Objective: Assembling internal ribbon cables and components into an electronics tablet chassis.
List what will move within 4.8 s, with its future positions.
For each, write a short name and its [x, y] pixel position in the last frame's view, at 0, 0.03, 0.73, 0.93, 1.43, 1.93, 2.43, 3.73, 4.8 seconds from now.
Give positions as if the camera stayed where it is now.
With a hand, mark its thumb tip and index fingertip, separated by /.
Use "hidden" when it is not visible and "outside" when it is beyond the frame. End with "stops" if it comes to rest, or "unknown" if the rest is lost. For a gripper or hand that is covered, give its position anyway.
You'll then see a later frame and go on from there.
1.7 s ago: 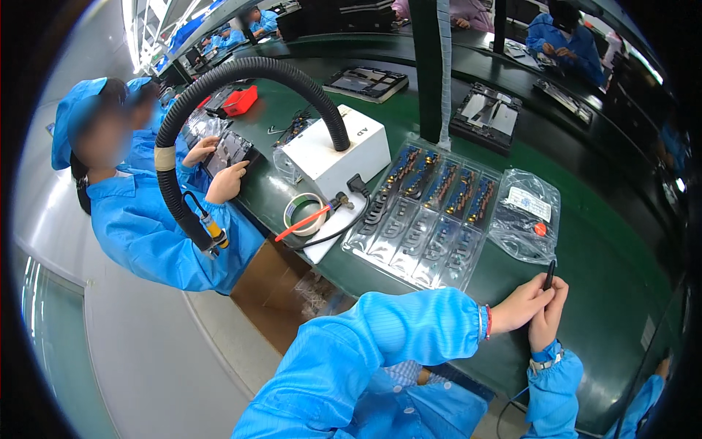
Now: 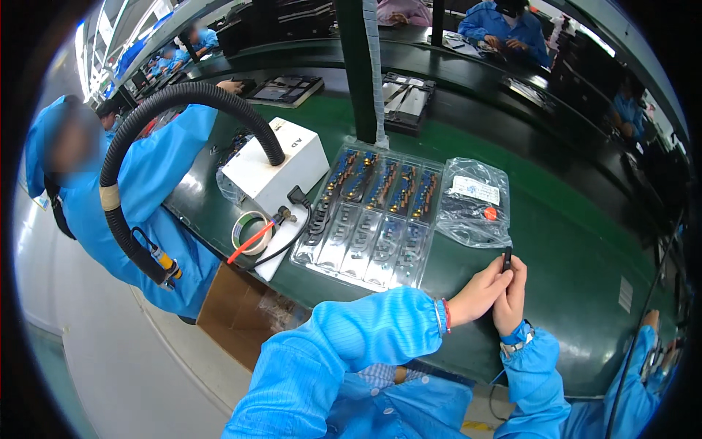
black pen-like tool: [507, 260] [507, 260] [484, 261] [484, 264] [486, 264] [487, 266] [487, 265] [488, 264] hidden
black tablet chassis: hidden hidden [668, 262] [668, 262] [668, 262] [668, 262] [668, 262] [668, 262] [616, 205]
left hand: [509, 272]/[515, 259] [507, 272]/[514, 259] [495, 262]/[505, 254] [497, 265]/[505, 256] [497, 271]/[507, 258] [498, 273]/[506, 259] [499, 274]/[506, 263] [498, 274]/[507, 261] [501, 309]/[521, 285]
right hand: [500, 276]/[506, 256] [499, 276]/[505, 256] [491, 279]/[493, 255] [482, 281]/[491, 260] [486, 284]/[493, 259] [486, 283]/[493, 259] [488, 285]/[493, 262] [488, 286]/[493, 259] [623, 234]/[626, 232]

